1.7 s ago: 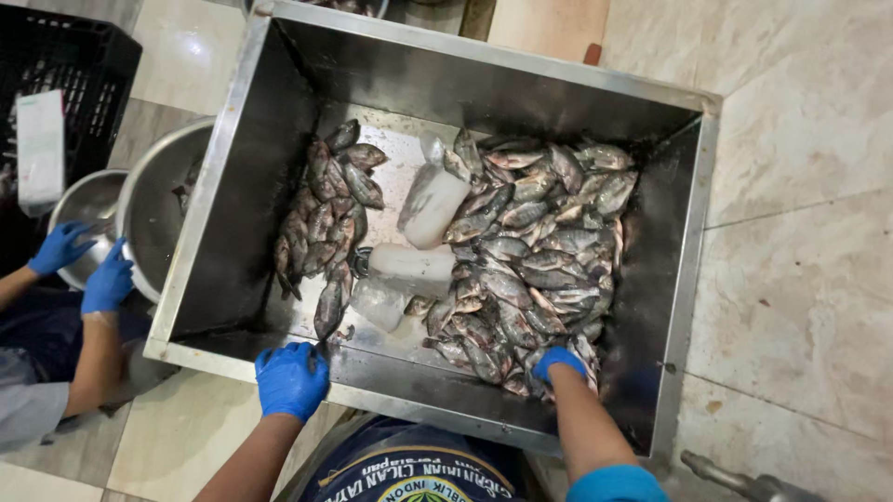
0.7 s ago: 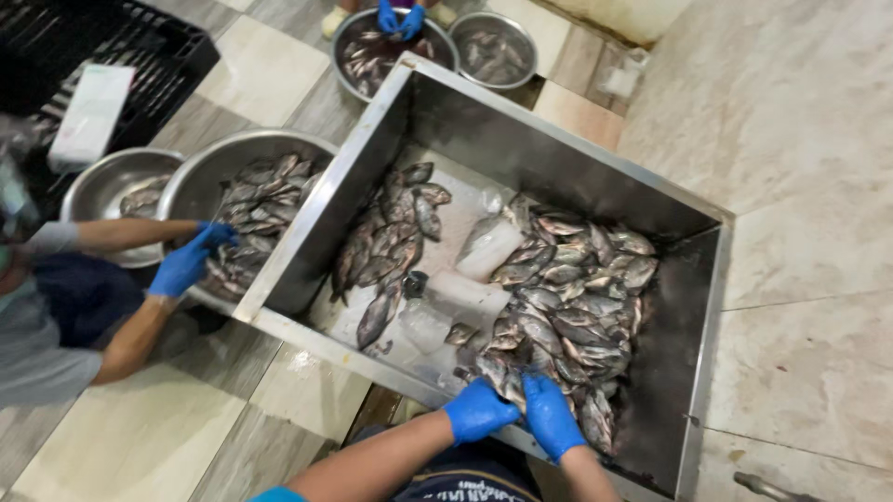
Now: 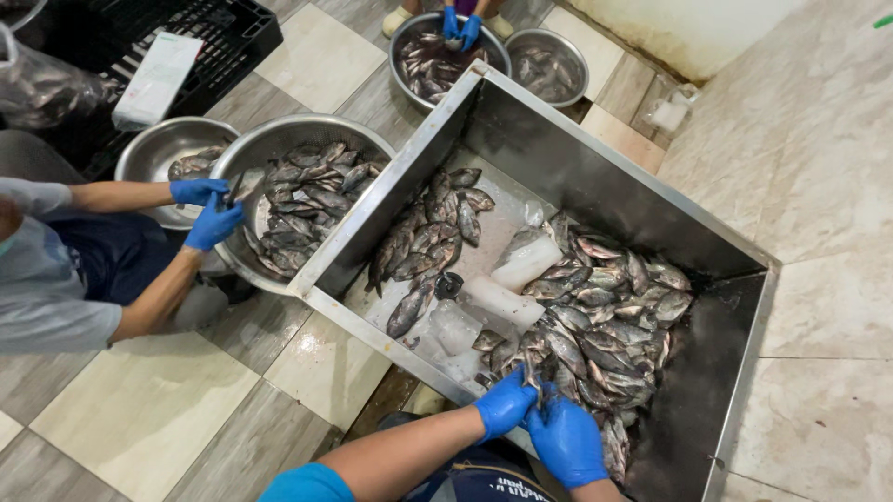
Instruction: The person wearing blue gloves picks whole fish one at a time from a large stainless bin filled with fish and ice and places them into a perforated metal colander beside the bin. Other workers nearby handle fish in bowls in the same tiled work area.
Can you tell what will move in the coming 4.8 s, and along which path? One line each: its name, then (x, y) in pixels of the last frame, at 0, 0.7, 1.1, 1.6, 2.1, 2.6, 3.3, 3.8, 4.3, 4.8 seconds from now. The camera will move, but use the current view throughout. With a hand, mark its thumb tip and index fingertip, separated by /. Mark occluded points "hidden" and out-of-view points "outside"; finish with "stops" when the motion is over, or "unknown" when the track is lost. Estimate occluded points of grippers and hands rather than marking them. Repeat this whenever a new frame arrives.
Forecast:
grey fish with pale belly: (530, 372) (500, 344) (521, 356) (524, 372) (522, 360) (522, 353) (529, 368) (526, 371) (533, 392) (531, 402)
left hand: (539, 387)/(545, 371) (502, 370)/(506, 363) (508, 389)/(507, 366) (515, 401)/(509, 369) (519, 367)/(514, 374) (516, 349)/(526, 354) (527, 368)/(533, 375) (532, 378)/(521, 362) (531, 399)/(520, 386) (524, 418)/(533, 383)
right hand: (532, 405)/(540, 395) (549, 390)/(539, 380) (522, 374)/(521, 380) (522, 386)/(520, 380) (526, 377)/(547, 353) (523, 379)/(527, 356) (514, 402)/(502, 389) (514, 390)/(499, 385) (512, 404)/(499, 395) (510, 422)/(493, 414)

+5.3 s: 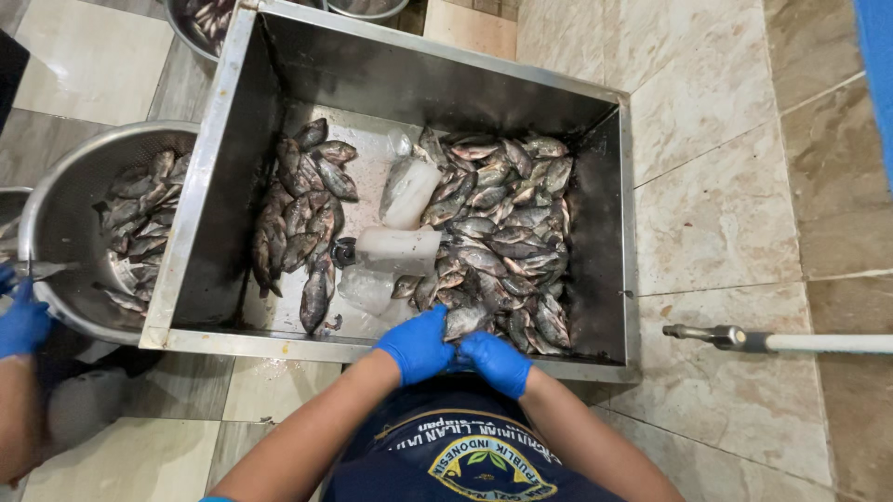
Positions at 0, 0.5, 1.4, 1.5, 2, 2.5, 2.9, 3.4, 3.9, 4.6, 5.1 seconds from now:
grey fish with pale belly: (466, 319) (460, 329) (278, 243) (258, 227) (262, 242) (262, 242) hidden hidden hidden hidden hidden
dark grey whole fish: hidden hidden hidden hidden hidden hidden (457, 314) (438, 298) (449, 314) (433, 312) (442, 319)
left hand: (457, 349)/(446, 319) (443, 329)/(454, 335) (295, 264)/(284, 246) (259, 254)/(232, 239) (296, 366)/(293, 361) (316, 358)/(306, 357) (472, 330)/(464, 311) (439, 295)/(447, 291) (433, 279)/(438, 284) (450, 328)/(451, 312) (452, 341)/(464, 325)
right hand: (455, 347)/(443, 358) (474, 349)/(483, 360) (557, 289)/(537, 296) (524, 319)/(536, 324) (503, 358)/(525, 342) (482, 339)/(495, 344) (455, 317)/(454, 319) (464, 319)/(471, 295) (456, 315)/(462, 319) (446, 342)/(445, 327) (450, 342)/(445, 336)

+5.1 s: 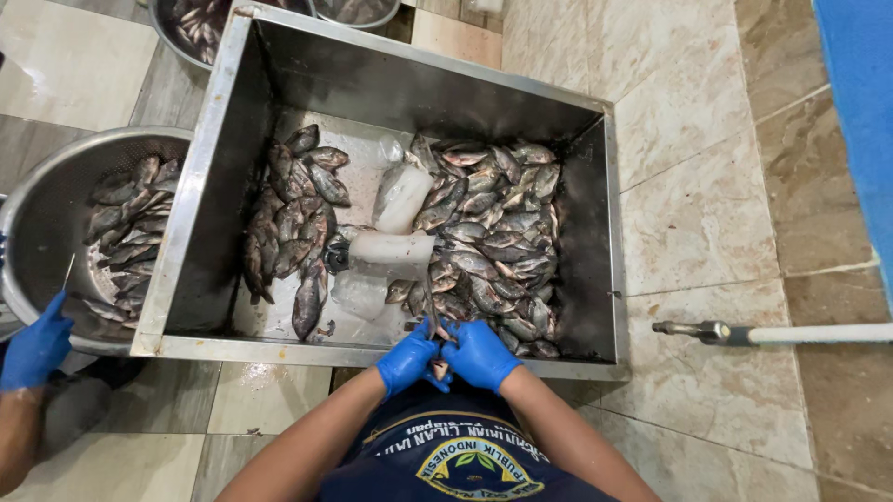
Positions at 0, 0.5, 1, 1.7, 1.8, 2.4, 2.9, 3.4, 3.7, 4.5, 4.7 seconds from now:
dark grey whole fish: (434, 323) (448, 291) (456, 290) (452, 286) (451, 287) (464, 300) (479, 315) (479, 333) (474, 332) (472, 321) (454, 317)
left hand: (444, 346)/(455, 329) (451, 330)/(453, 300) (450, 323)/(451, 303) (439, 295)/(444, 295) (440, 294)/(444, 297) (460, 312)/(450, 296) (468, 332)/(459, 314) (450, 367)/(463, 311) (453, 370)/(450, 321) (434, 354)/(455, 307) (421, 341)/(430, 312)
right hand: (443, 346)/(438, 340) (455, 306)/(456, 303) (453, 309)/(458, 299) (439, 330)/(429, 323) (440, 330)/(429, 323) (456, 334)/(442, 328) (460, 339)/(447, 349) (456, 357)/(456, 375) (457, 353)/(466, 376) (475, 347)/(489, 361) (502, 322)/(505, 336)

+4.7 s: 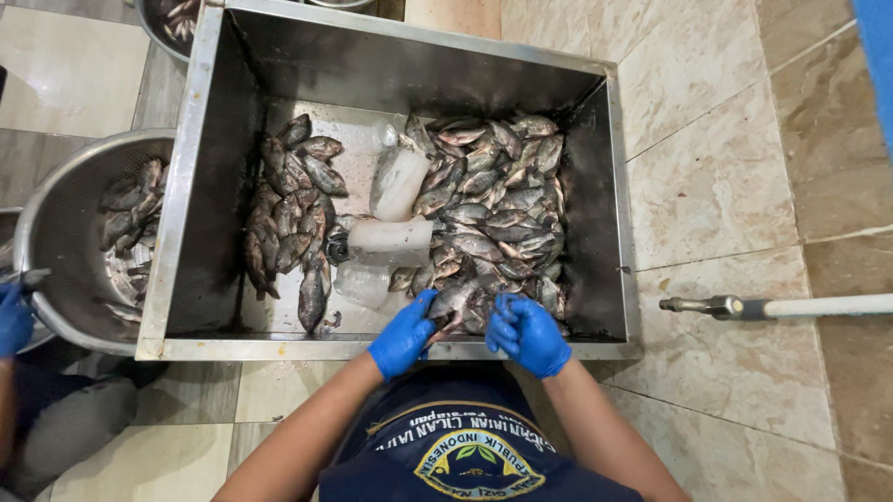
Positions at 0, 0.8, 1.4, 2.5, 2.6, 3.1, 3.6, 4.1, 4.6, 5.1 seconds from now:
dark grey whole fish: (453, 303) (453, 283) (447, 290) (440, 309) (407, 303) (271, 133) stops
grey striped whole fish: hidden hidden hidden hidden hidden hidden (438, 292) (425, 303) (436, 307) (441, 268)
left hand: (429, 326)/(437, 296) (452, 321)/(435, 278) (437, 319)/(442, 289) (415, 349)/(408, 342) (389, 334)/(389, 331) (280, 367)/(275, 348) (428, 313)/(435, 318) (446, 307)/(453, 308) (448, 316)/(459, 304) (447, 304)/(449, 281)
right hand: (508, 303)/(512, 317) (453, 308)/(453, 306) (468, 314)/(450, 318) (431, 344)/(425, 350) (448, 317)/(449, 323) (463, 312)/(472, 309) (438, 312)/(437, 300) (438, 327)/(437, 307) (449, 311)/(447, 304) (455, 285)/(459, 287)

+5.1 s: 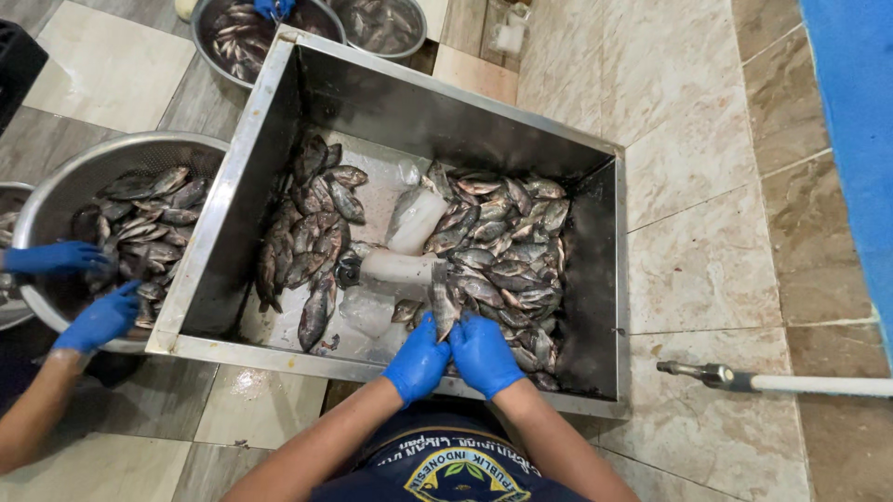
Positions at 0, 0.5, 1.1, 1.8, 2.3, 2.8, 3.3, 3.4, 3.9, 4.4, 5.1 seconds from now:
grey striped whole fish: (444, 307) (442, 309) (432, 292) (433, 309) (440, 317) (457, 317) (470, 336) (470, 335) (453, 344) (439, 324) (427, 334)
left hand: (444, 343)/(448, 321) (438, 338)/(434, 318) (441, 324)/(427, 311) (433, 308)/(437, 306) (437, 315)/(434, 311) (450, 329)/(443, 319) (466, 348)/(460, 330) (465, 349)/(455, 335) (437, 362)/(445, 328) (421, 355)/(421, 320) (424, 343)/(430, 331)
right hand: (455, 326)/(458, 328) (445, 333)/(452, 333) (446, 329)/(447, 315) (438, 339)/(432, 330) (434, 352)/(428, 350) (447, 350)/(436, 349) (459, 356)/(441, 343) (458, 357)/(440, 347) (444, 375)/(418, 369) (438, 358)/(439, 378) (426, 368)/(431, 359)

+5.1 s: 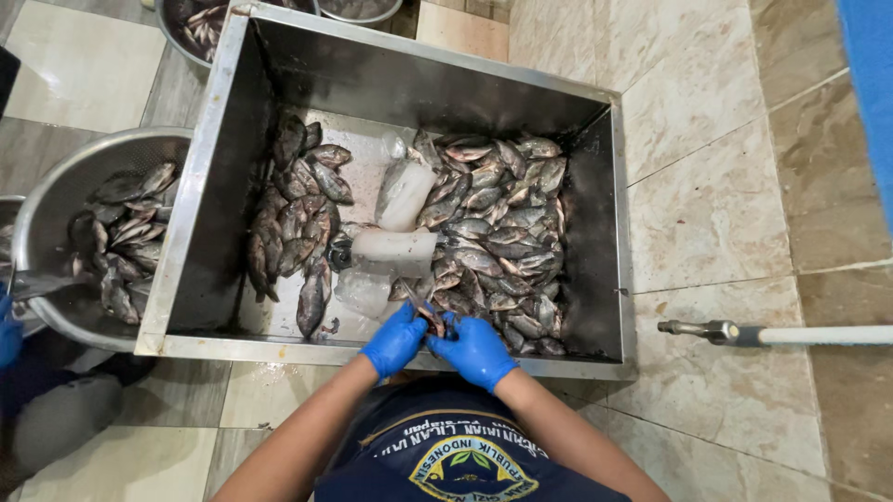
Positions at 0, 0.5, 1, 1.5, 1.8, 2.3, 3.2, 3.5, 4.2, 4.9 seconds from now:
grey striped whole fish: (426, 310) (426, 316) (261, 259) (282, 185) stops
small grey whole fish: hidden hidden hidden hidden (497, 343) (437, 316) (440, 321) (444, 309) (446, 288) (442, 289)
left hand: (426, 318)/(432, 306) (428, 337)/(433, 314) (271, 286)/(268, 278) (286, 374)/(282, 365) (288, 382)/(284, 375) (435, 337)/(434, 337) (454, 333)/(465, 320) (451, 331)/(460, 316) (447, 311)/(443, 301) (437, 292)/(439, 290)
right hand: (428, 344)/(434, 334) (437, 339)/(436, 329) (482, 322)/(487, 315) (495, 381)/(512, 366) (488, 356)/(501, 355) (451, 326)/(455, 326) (449, 341)/(451, 330) (448, 317)/(459, 328) (452, 310)/(462, 295) (444, 325)/(435, 322)

